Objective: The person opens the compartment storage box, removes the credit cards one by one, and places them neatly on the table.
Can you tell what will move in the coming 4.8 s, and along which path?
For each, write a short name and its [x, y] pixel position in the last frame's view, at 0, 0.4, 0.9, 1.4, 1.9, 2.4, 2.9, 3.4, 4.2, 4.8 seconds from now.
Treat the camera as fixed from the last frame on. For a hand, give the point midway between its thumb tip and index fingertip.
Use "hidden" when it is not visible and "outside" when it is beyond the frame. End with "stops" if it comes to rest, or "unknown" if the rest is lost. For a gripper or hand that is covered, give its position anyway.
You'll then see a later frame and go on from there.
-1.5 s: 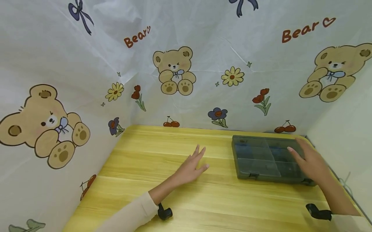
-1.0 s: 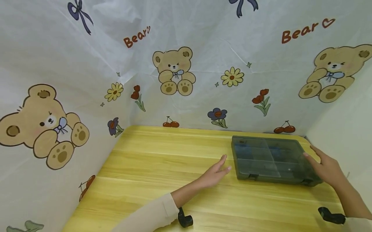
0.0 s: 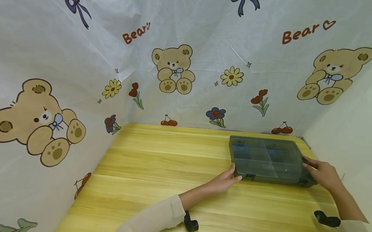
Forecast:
translucent gray compartment storage box: [271, 160] [265, 161] [254, 161] [239, 163] [226, 163] [214, 162] [209, 161] stops
left hand: [240, 169] [234, 171] [220, 170] [203, 169] [189, 171] [178, 170] [172, 170] [170, 167] [175, 147] [177, 149]
right hand: [308, 161] [302, 162] [290, 164] [275, 167] [261, 167] [250, 165] [244, 164] [244, 164] [244, 172] [241, 181]

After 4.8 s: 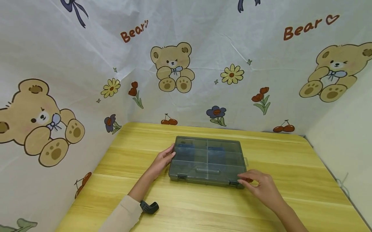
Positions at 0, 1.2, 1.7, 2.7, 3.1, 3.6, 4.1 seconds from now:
right hand: [241, 181] [237, 185] [237, 191] [229, 184] [214, 174] [196, 175] [188, 175]

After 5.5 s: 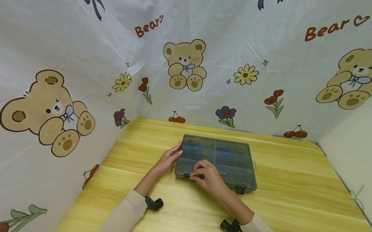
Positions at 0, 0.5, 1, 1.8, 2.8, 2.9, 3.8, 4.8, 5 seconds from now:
left hand: [184, 147] [184, 147] [184, 147] [184, 146] [184, 147] [184, 147] [179, 157] [179, 165] [179, 165]
right hand: [192, 180] [192, 179] [192, 180] [192, 182] [191, 185] [192, 184] [232, 171] [258, 181] [258, 182]

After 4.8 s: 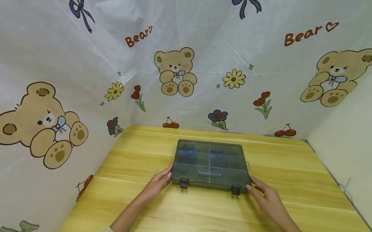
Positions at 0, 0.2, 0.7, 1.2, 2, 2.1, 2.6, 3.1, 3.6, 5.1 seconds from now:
translucent gray compartment storage box: [210, 165] [210, 165] [211, 166] [211, 168] [210, 171] [210, 171] [210, 171] stops
left hand: [174, 169] [174, 170] [174, 171] [174, 171] [174, 169] [173, 167] [174, 159] [174, 155] [173, 153] [176, 138]
right hand: [251, 180] [251, 180] [251, 182] [253, 183] [256, 180] [257, 178] [259, 172] [260, 166] [260, 162] [257, 143]

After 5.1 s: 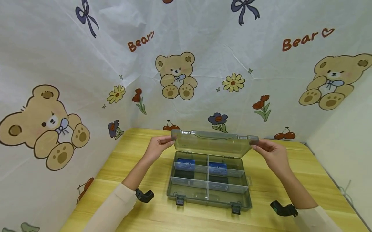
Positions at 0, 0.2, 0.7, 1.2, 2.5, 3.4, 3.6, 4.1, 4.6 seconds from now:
left hand: [177, 140] [177, 141] [178, 144] [180, 145] [179, 146] [178, 150] [178, 150] [179, 151] [176, 150]
right hand: [256, 145] [254, 146] [250, 148] [247, 151] [244, 150] [242, 154] stops

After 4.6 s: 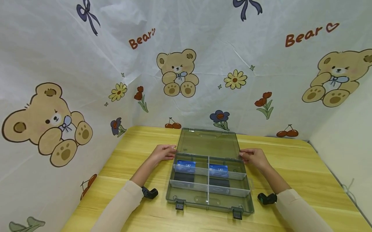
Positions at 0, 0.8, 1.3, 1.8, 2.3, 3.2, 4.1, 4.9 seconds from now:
left hand: [178, 147] [174, 159] [175, 165] stops
right hand: [243, 153] [243, 153] [245, 152] [247, 152] [244, 156] [233, 161] [231, 161] [230, 165]

